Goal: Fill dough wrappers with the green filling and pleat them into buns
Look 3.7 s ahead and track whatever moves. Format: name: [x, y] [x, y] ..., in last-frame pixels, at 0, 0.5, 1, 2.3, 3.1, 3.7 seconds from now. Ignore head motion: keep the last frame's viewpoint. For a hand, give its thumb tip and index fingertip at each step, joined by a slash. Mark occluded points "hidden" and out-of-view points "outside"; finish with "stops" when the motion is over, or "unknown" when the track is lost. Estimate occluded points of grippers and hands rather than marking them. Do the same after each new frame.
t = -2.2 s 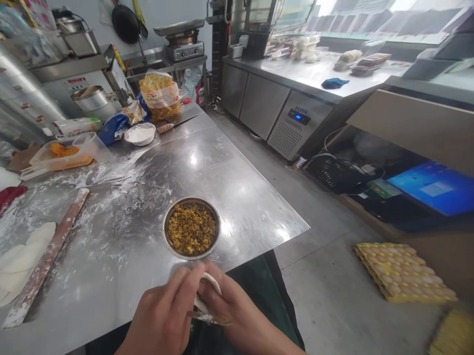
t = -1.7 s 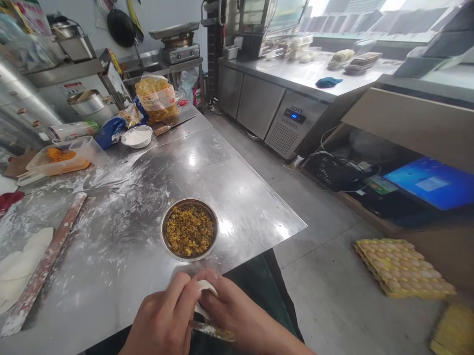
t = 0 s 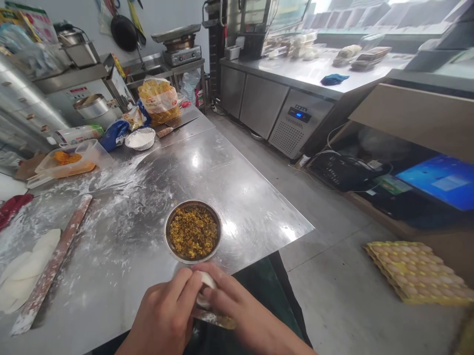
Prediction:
white pleated dough bun: [205, 288] [209, 297] [212, 296] [208, 293] [205, 295] [201, 294]
flat metal filling spatula: [211, 318] [217, 322] [216, 337] [210, 337] [193, 346] [188, 345]
left hand: [188, 294]/[205, 276] [190, 298]/[212, 274] [193, 300]/[210, 279] [182, 306]/[203, 284] [180, 311]/[198, 292] [182, 310]/[198, 294]
right hand: [202, 284]/[190, 278] [213, 259]/[199, 285] [212, 257]/[198, 285] [209, 253]/[188, 284] [201, 257]/[191, 290] [202, 255]/[188, 291]

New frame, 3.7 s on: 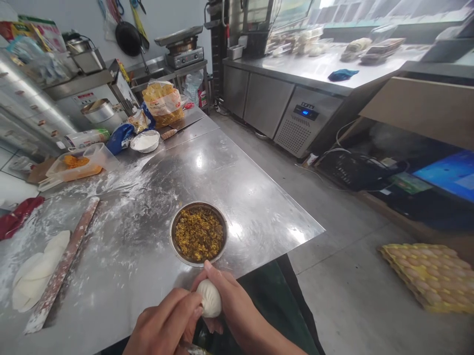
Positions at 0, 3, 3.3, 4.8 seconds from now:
white pleated dough bun: [208, 298] [162, 199] stops
flat metal filling spatula: [196, 350] hidden [177, 222] [197, 222]

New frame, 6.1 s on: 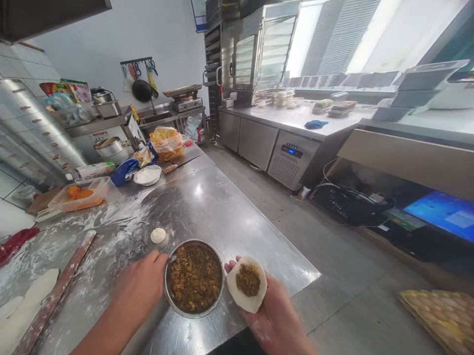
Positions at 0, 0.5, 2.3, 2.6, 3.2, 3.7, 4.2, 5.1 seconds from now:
white dough wrapper / bun: [247, 283] [241, 298] [213, 273] [212, 276] [248, 286] [249, 284] [241, 286] [247, 294]
flat metal filling spatula: [170, 259] [183, 264] hidden [204, 272] [188, 268] [190, 273] [193, 277] [201, 281]
left hand: [157, 264]/[164, 264] [174, 277]/[181, 280] unknown
right hand: [247, 262]/[241, 255] [243, 274]/[234, 271] [227, 249]/[211, 247] [228, 250]/[210, 249] [251, 265]/[245, 261] [253, 260]/[249, 263] [246, 261]/[241, 266] [251, 271]/[248, 271]

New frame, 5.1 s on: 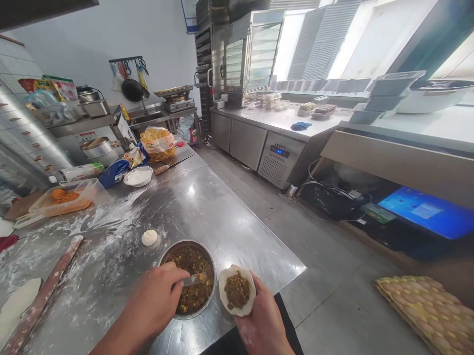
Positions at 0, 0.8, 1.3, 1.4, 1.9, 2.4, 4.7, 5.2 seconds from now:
white dough wrapper / bun: [237, 290] [234, 293] [233, 290] [233, 290] [240, 284] [215, 285] outside outside
flat metal filling spatula: [192, 280] [193, 277] [198, 271] [197, 273] [192, 275] [207, 286] outside outside
left hand: [180, 278]/[193, 280] [188, 278]/[195, 281] [189, 268]/[201, 270] [191, 272]/[202, 274] [186, 275]/[192, 270] [178, 306]/[201, 287] outside outside
right hand: [241, 267]/[238, 268] [244, 271]/[234, 270] [240, 268]/[230, 265] [241, 269]/[231, 266] [249, 263]/[238, 259] [229, 259]/[216, 258] outside outside

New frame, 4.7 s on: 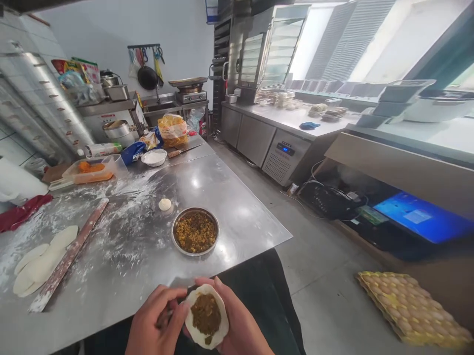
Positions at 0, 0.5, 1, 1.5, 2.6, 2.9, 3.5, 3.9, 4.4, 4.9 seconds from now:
white dough wrapper / bun: [207, 316] [197, 314] [195, 301] [198, 301] [198, 292] [199, 294] [199, 293] [201, 289] [201, 290] [200, 293]
flat metal filling spatula: [167, 314] [173, 323] [182, 313] [194, 329] [196, 315] [199, 317] [199, 322] [195, 314] [199, 320] [203, 321]
left hand: [188, 306]/[188, 299] [185, 304]/[193, 292] [185, 295]/[194, 283] [182, 302]/[195, 289] [183, 297]/[196, 280] [182, 301]/[197, 281] [183, 303]/[200, 282] [186, 292]/[196, 274] [185, 296]/[196, 285] [185, 302]/[200, 285]
right hand: [216, 277]/[199, 282] [192, 304]/[188, 303] [190, 289]/[186, 297] [191, 292]/[188, 298] [191, 284]/[189, 290] [192, 287]/[190, 295] [196, 301]/[194, 298] [198, 279]/[189, 277] [197, 278]/[190, 283] [194, 287]/[191, 294]

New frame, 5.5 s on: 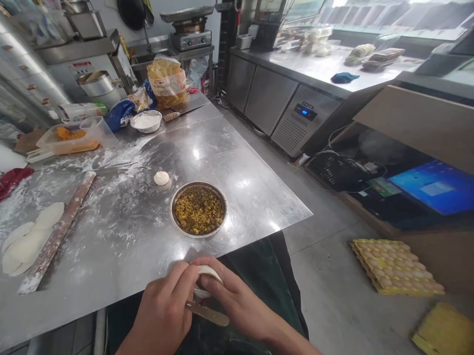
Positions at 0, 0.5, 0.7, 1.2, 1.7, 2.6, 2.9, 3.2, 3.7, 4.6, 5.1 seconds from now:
flat metal filling spatula: [207, 314] [213, 316] [211, 319] [212, 314] [211, 315] [212, 319] [210, 323] [208, 331] [199, 338] [186, 338] [190, 333]
left hand: [190, 285]/[202, 270] [190, 289]/[208, 266] [191, 288]/[205, 269] [190, 290]/[207, 271] [187, 290]/[205, 266] [186, 289]/[207, 267] [184, 292]/[205, 270] [181, 294]/[203, 274] [177, 297]/[199, 277] [177, 301]/[196, 283] [175, 302]/[199, 282]
right hand: [206, 274]/[194, 271] [202, 281]/[193, 279] [205, 275]/[192, 276] [202, 276]/[193, 280] [212, 252]/[197, 283] [210, 249]/[194, 282] [208, 250]/[191, 282] [205, 250]/[188, 279] [202, 250]/[189, 277] [199, 251]/[187, 279] [201, 246]/[187, 280]

